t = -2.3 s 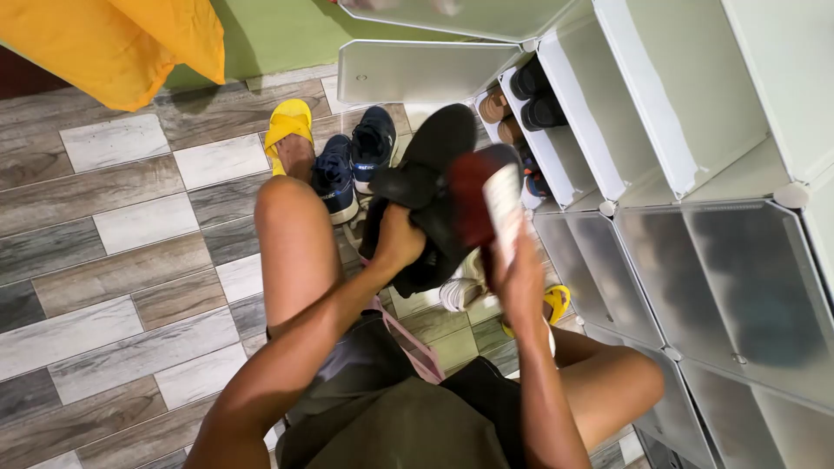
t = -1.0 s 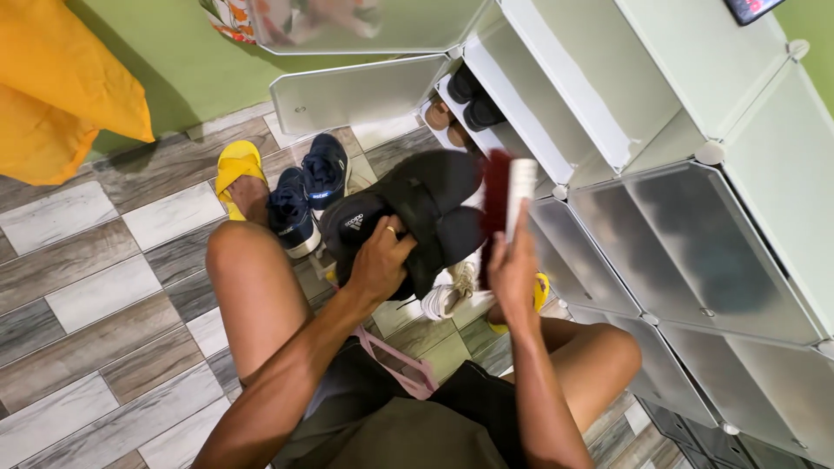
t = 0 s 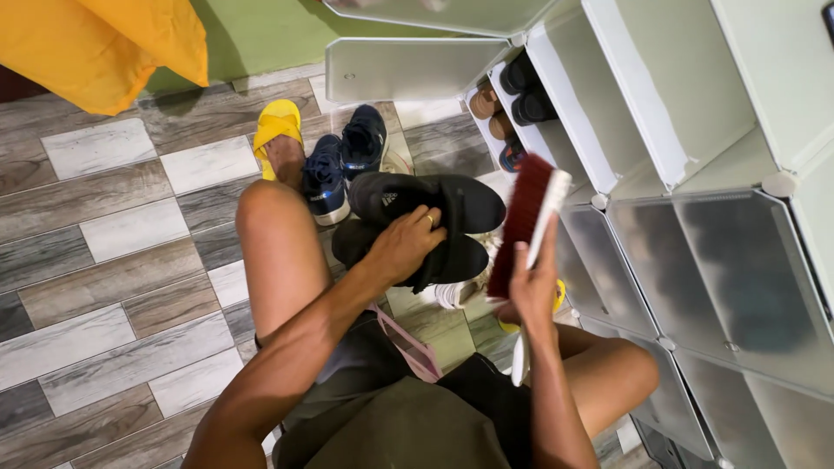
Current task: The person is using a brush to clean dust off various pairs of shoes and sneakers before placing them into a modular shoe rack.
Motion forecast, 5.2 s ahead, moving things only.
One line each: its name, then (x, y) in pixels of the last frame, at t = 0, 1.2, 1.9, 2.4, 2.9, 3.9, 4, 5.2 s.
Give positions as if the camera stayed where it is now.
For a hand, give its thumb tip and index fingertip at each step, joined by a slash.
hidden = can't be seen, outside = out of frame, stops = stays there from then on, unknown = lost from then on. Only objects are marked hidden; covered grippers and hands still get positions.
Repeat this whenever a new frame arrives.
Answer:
red-bristled hand brush: (532, 228) (686, 175) (680, 164) (672, 182) (675, 172) (680, 191) (673, 188) (664, 180)
black slide sandal: (427, 202) (525, 165) (530, 166) stops
black slide sandal: (433, 258) (659, 210) (599, 204) (570, 201) (563, 201) (628, 194) (624, 204) (624, 194)
left hand: (431, 243)/(440, 236) (514, 195)/(533, 175) (520, 201)/(534, 192) (495, 216)/(460, 189) (479, 212)/(467, 200) (512, 221)/(502, 225) (508, 223)/(496, 232) (519, 253)/(545, 232)
right hand: (526, 245)/(562, 216) (656, 216)/(719, 199) (644, 218)/(701, 193) (644, 226)/(706, 201) (642, 220)/(708, 196) (653, 225)/(713, 210) (651, 225)/(710, 208) (642, 222)/(701, 197)

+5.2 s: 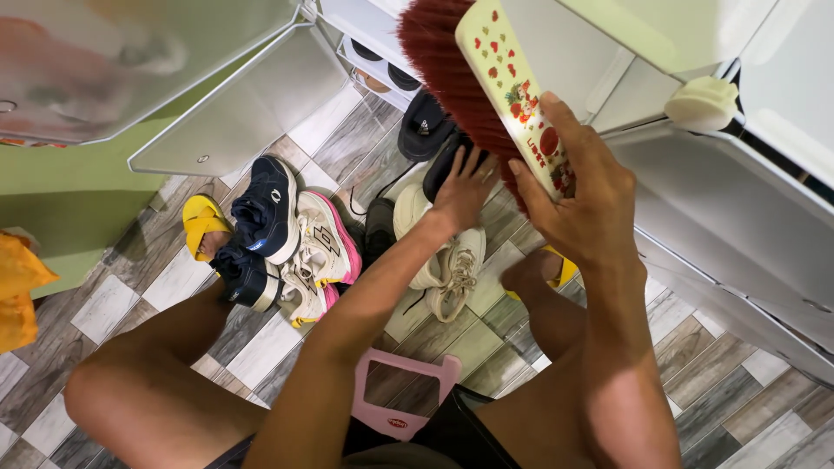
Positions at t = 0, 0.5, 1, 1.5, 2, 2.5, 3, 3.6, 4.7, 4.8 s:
red-bristled hand brush: (493, 98) (496, 99) (485, 99) (493, 92) (485, 91) (491, 83) (478, 84) (487, 82) (466, 80) (458, 79)
black slide sandal: (424, 125) (424, 125) (424, 125) (424, 125) (424, 125) (424, 125) (424, 125) (418, 107) (412, 94) (412, 88)
black slide sandal: (450, 159) (467, 161) (462, 161) (446, 157) (469, 170) (444, 154) (436, 144) (458, 167) (430, 115) hidden
left hand: (483, 203)/(497, 162) (448, 193)/(469, 174) (445, 174)/(453, 138) (424, 180)/(420, 162) (467, 149)/(457, 130) (418, 182)/(404, 151) (440, 168)/(436, 157) (453, 125)/(449, 122) (466, 115)/(431, 74) (463, 115)/(448, 76)
right hand: (512, 162)/(549, 95) (513, 161)/(553, 97) (505, 161)/(541, 100) (508, 155)/(545, 88) (504, 149)/(538, 85) (503, 137)/(542, 73) (493, 141)/(527, 76) (505, 141)/(541, 74) (481, 138)/(511, 76) (478, 138)/(504, 74)

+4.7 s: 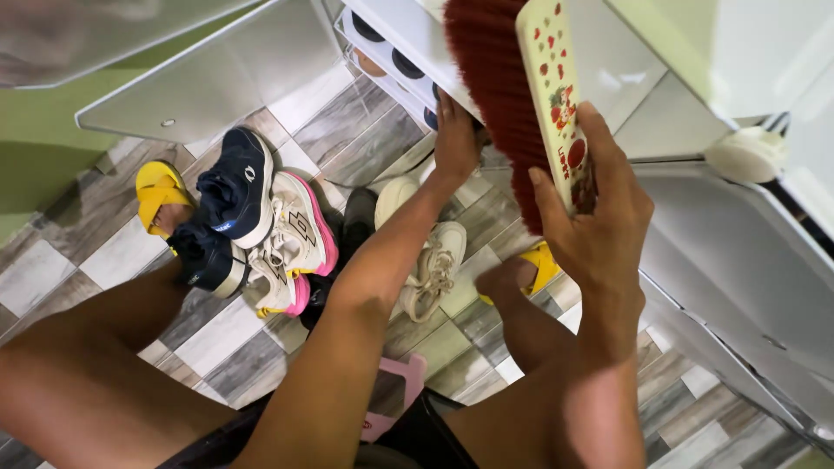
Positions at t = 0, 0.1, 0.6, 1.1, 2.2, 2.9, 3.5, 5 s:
red-bristled hand brush: (534, 107) (525, 104) (482, 119) (499, 150) (535, 158) (477, 148) (339, 314) (433, 268)
black slide sandal: (480, 133) hidden hidden hidden hidden hidden (492, 116) (492, 116)
pair of cream-white sneakers: (427, 258) (427, 258) (427, 258) (443, 252) (472, 243) (383, 264) (196, 360) (186, 394)
left hand: (489, 129)/(461, 80) (483, 127)/(478, 85) (464, 290)/(462, 283) (435, 282)/(429, 283) (464, 278)/(442, 258) (373, 264)/(374, 243) (305, 304)/(302, 288) (280, 316)/(280, 302)
right hand: (534, 169)/(590, 113) (529, 168)/(582, 110) (500, 179)/(531, 122) (516, 210)/(538, 150) (534, 205)/(573, 150) (490, 206)/(528, 142) (344, 338)/(360, 299) (442, 326)/(463, 271)

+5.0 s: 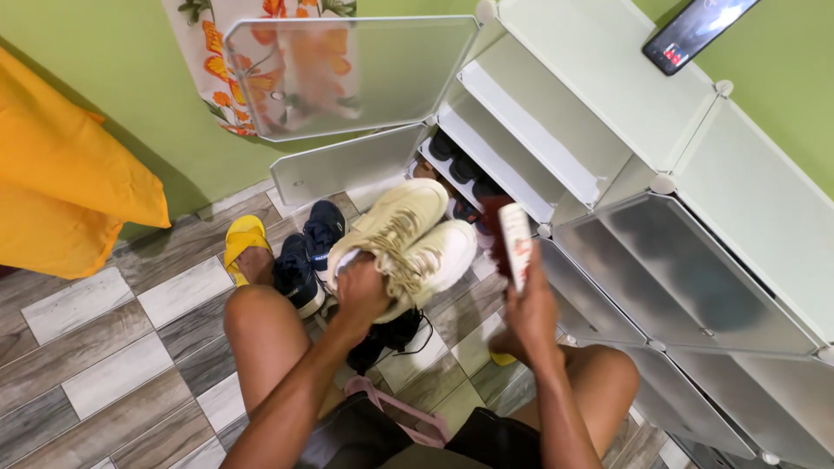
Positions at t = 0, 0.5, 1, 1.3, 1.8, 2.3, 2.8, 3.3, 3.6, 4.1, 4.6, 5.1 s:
red-bristled hand brush: (509, 245) (433, 290) (439, 279) (413, 285) (455, 280) (459, 284) (492, 288) (436, 275) (423, 272) (395, 264) (448, 245) (417, 250)
pair of cream-white sneakers: (407, 248) (381, 219) (372, 233) (377, 230) (388, 241) (395, 278) (406, 267) (400, 263) (397, 263) (387, 299) (412, 287) (419, 308)
left hand: (382, 277)/(384, 267) (360, 243)/(366, 234) (360, 245)/(372, 243) (363, 247)/(370, 243) (355, 247)/(370, 247) (370, 272)/(378, 268) (369, 288)/(375, 278) (388, 298)/(392, 289) (398, 292)/(397, 284) (427, 294)/(429, 282) (427, 312)/(422, 309) (438, 327)/(432, 324)
right hand: (507, 285)/(528, 247) (433, 324)/(452, 299) (427, 305)/(444, 275) (428, 310)/(448, 281) (458, 298)/(458, 277) (464, 303)/(469, 276) (491, 301)/(500, 285) (451, 310)/(469, 281) (453, 298)/(460, 265) (430, 287)/(418, 237) (480, 267)/(468, 221) (429, 240)/(399, 229)

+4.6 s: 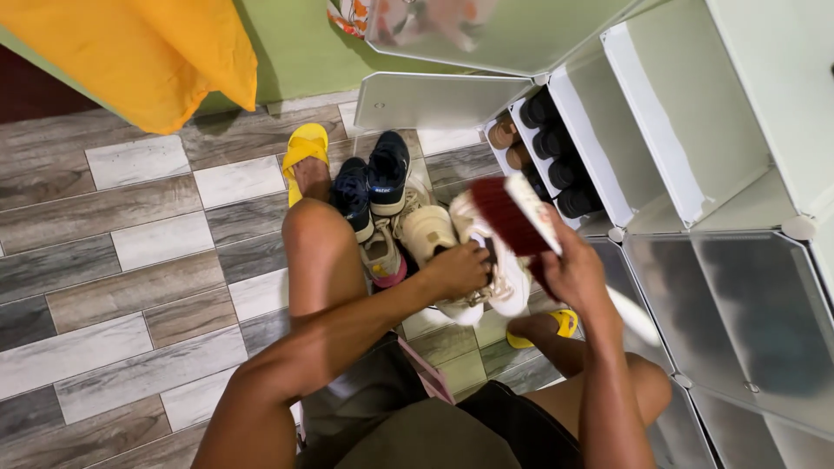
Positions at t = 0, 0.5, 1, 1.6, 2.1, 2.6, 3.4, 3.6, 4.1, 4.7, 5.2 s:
red-bristled hand brush: (524, 221) (486, 218) (547, 241) (562, 248) (575, 254) (561, 251) (536, 233) (524, 223) (536, 208) (480, 240) (464, 247)
pair of cream-white sneakers: (463, 254) (462, 277) (446, 242) (457, 227) (455, 215) (447, 206) (440, 206) (439, 207) (436, 218) (436, 212) (450, 204)
left hand: (471, 282)/(466, 278) (476, 300)/(470, 296) (456, 256)/(457, 249) (447, 242)/(450, 232) (441, 236)/(444, 226) (433, 225)/(434, 218) (438, 229)/(438, 222) (441, 233)/(442, 226) (439, 235)/(440, 230) (436, 236)/(437, 231) (438, 230)/(432, 212)
right hand: (550, 253)/(555, 204) (502, 212)/(473, 192) (552, 272)/(576, 235) (550, 270)/(580, 241) (554, 272)/(597, 248) (539, 268)/(580, 244) (517, 260)/(560, 230) (512, 247)/(552, 211) (517, 233)/(552, 201) (489, 262)/(520, 227) (469, 288)/(503, 247)

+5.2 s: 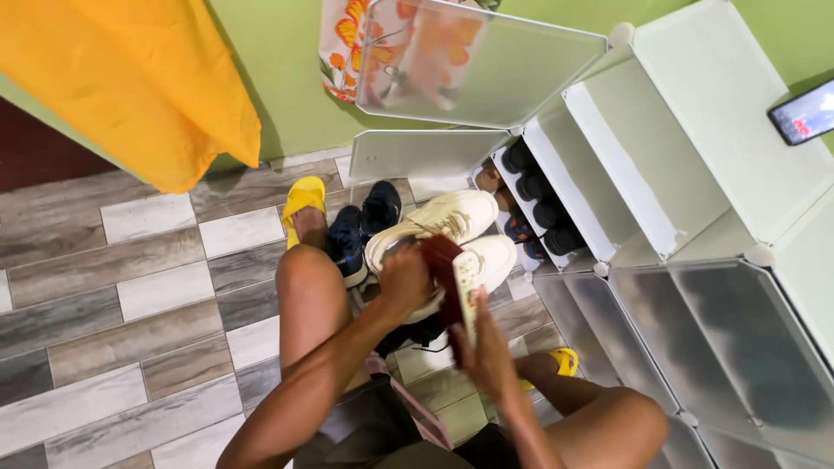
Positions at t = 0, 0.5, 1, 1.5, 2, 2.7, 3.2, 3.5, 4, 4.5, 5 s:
red-bristled hand brush: (453, 287) (456, 307) (448, 321) (602, 187) (682, 165) (703, 176) (703, 184) (705, 183) (719, 188) (723, 192) (661, 178)
pair of cream-white sneakers: (440, 248) (452, 239) (434, 237) (439, 254) (507, 197) (504, 164) (527, 188) (545, 193) (565, 180) hidden hidden
left hand: (430, 272)/(425, 255) (437, 261)/(424, 256) (405, 241)/(407, 239) (414, 251)/(416, 251) (518, 176)/(511, 168) (541, 167)/(533, 154) (553, 193)/(552, 169) (563, 183)/(564, 156) (562, 220)/(574, 168) (570, 202)/(562, 163) (508, 205)/(514, 181)
right hand: (460, 326)/(489, 285) (469, 338)/(493, 300) (461, 364)/(468, 321) (590, 231)/(646, 201) (643, 209)/(716, 200) (655, 214)/(731, 201) (662, 221)/(728, 206) (663, 220)/(731, 206) (676, 218)/(745, 214) (682, 224)/(752, 217) (633, 220)/(688, 199)

